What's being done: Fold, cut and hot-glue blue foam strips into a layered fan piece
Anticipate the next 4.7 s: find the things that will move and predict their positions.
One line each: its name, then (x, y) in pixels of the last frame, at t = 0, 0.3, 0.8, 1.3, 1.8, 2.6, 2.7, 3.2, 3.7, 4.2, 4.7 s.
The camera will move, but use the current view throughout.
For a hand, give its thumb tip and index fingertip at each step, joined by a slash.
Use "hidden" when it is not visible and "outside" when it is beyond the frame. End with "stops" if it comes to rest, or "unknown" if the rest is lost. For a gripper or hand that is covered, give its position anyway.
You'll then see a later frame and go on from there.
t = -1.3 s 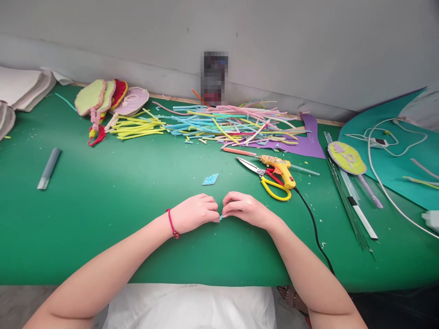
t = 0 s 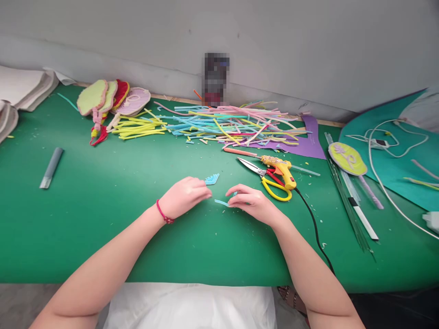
layered blue fan piece: (212, 179) (212, 179) (213, 184) (214, 190) stops
blue foam strip: (223, 204) (219, 201) (211, 201) (215, 198) stops
left hand: (210, 195)/(208, 197) (205, 175)/(206, 175) (211, 180)/(210, 182) (212, 185)/(212, 187) (213, 187)/(212, 189) (219, 200)/(214, 190) (219, 199)/(214, 190) (215, 195)/(213, 189) (212, 195)/(212, 187) (203, 189)/(203, 188) (205, 190)/(204, 191)
right hand: (231, 204)/(229, 209) (228, 202)/(223, 206) (221, 201)/(215, 203) (223, 197)/(218, 200) (222, 196)/(219, 199) (225, 193)/(220, 190) (227, 190)/(222, 189) (225, 188)/(222, 189) (225, 190)/(220, 190) (221, 196)/(214, 194) (221, 196)/(214, 193)

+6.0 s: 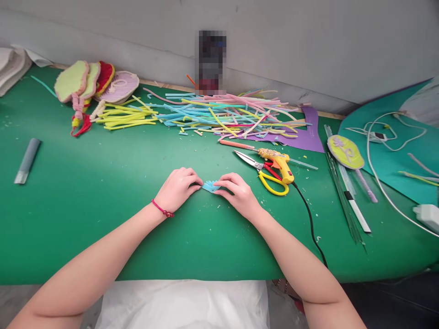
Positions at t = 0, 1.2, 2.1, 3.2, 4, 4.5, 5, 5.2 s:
yellow hot glue gun: (279, 162) (278, 160) (256, 164) (250, 169) stops
left hand: (200, 185)/(201, 186) (203, 183)/(204, 186) (205, 191)/(208, 189) (210, 213)/(212, 196) (207, 190)/(206, 189) stops
right hand: (217, 190)/(214, 187) (282, 164)/(284, 167) (259, 170)/(261, 167) (222, 189)/(214, 182) (219, 189)/(216, 183) (219, 189)/(219, 189) (219, 189)/(217, 186) (220, 189)/(216, 186)

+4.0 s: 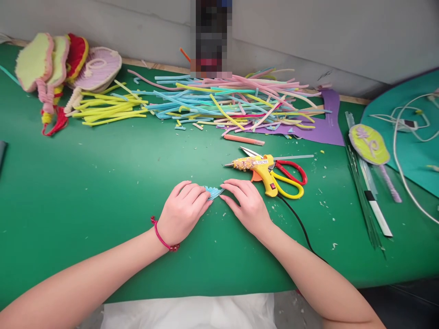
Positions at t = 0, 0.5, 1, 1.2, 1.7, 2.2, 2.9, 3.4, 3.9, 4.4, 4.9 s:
left hand: (211, 199)/(209, 197) (210, 199)/(209, 197) (210, 198)/(208, 197) (210, 198)/(209, 197) (210, 202)/(212, 194) (207, 202)/(209, 185) (214, 219)/(215, 194) (213, 221)/(212, 195) (215, 224)/(214, 195) stops
right hand: (224, 196)/(220, 188) (224, 195)/(224, 195) (224, 195)/(221, 191) (225, 195)/(220, 192) (225, 196)/(220, 194) (225, 195)/(220, 194) (225, 195)/(220, 194) (225, 195)/(221, 194) (224, 195)/(221, 194) (228, 194)/(227, 196) (232, 195)/(230, 198)

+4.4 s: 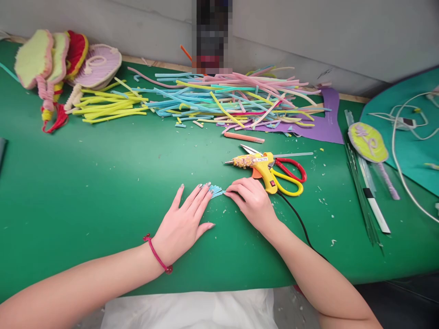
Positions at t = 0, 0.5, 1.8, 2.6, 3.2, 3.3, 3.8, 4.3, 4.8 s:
layered blue fan piece: (214, 190) (214, 190) (213, 191) (208, 179) (199, 171) stops
yellow hot glue gun: (261, 167) (261, 167) (259, 165) (269, 162) (258, 168) stops
left hand: (215, 221)/(213, 193) (215, 221)/(214, 193) (208, 188)/(208, 182) (206, 184)/(209, 176) (206, 177)/(201, 171) (206, 178)/(201, 172) (206, 177)/(202, 171) (206, 176)/(203, 175) (207, 178)/(204, 180)
right hand: (228, 191)/(228, 193) (232, 192)/(230, 195) (257, 167)/(265, 169) (266, 167)/(272, 168) (242, 186)/(262, 170) stops

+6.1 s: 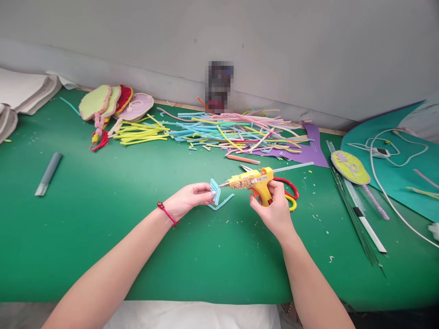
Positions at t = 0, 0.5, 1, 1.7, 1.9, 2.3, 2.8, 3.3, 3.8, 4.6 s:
yellow hot glue gun: (259, 183) (258, 182) (258, 182) (257, 182) (261, 180) (286, 174) (287, 178) (290, 180) stops
left hand: (218, 193)/(217, 197) (220, 195)/(218, 198) (221, 199)/(218, 202) (221, 200)/(219, 203) (221, 202)/(218, 203) (220, 199)/(215, 197) (215, 193)/(210, 191) (211, 189)/(209, 188) (212, 188)/(213, 188) (216, 194)/(214, 197)
right hand: (249, 196)/(261, 186) (249, 196)/(261, 186) (249, 197)/(261, 186) (246, 196)/(260, 184) (247, 194)/(263, 183) (274, 183)/(288, 178) (283, 180)/(291, 176) (237, 196)/(233, 194) (233, 197)/(228, 195) (226, 211)/(226, 212)

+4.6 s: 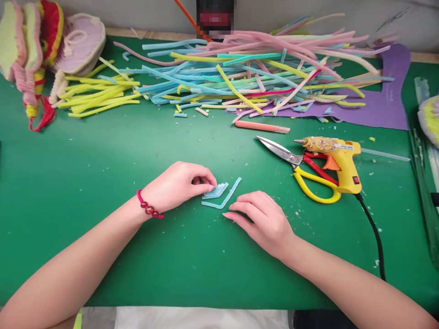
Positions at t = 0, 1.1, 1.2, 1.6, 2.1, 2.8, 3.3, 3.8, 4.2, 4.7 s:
layered blue fan piece: (216, 191) (220, 198) (219, 198) (220, 199) (220, 199) (225, 200) stops
left hand: (217, 187)/(215, 190) (218, 190)/(216, 194) (217, 190)/(216, 194) (219, 194)/(218, 195) (220, 194)/(218, 195) (227, 211)/(228, 208) (225, 207)/(228, 198) (225, 208)/(227, 203) stops
right hand: (232, 212)/(231, 212) (227, 213)/(227, 215) (226, 213)/(227, 213) (226, 210)/(227, 212) (226, 209)/(229, 215) (251, 187)/(240, 184) (242, 191)/(231, 186) (241, 191)/(232, 188) (242, 190)/(236, 191) (242, 191)/(236, 190)

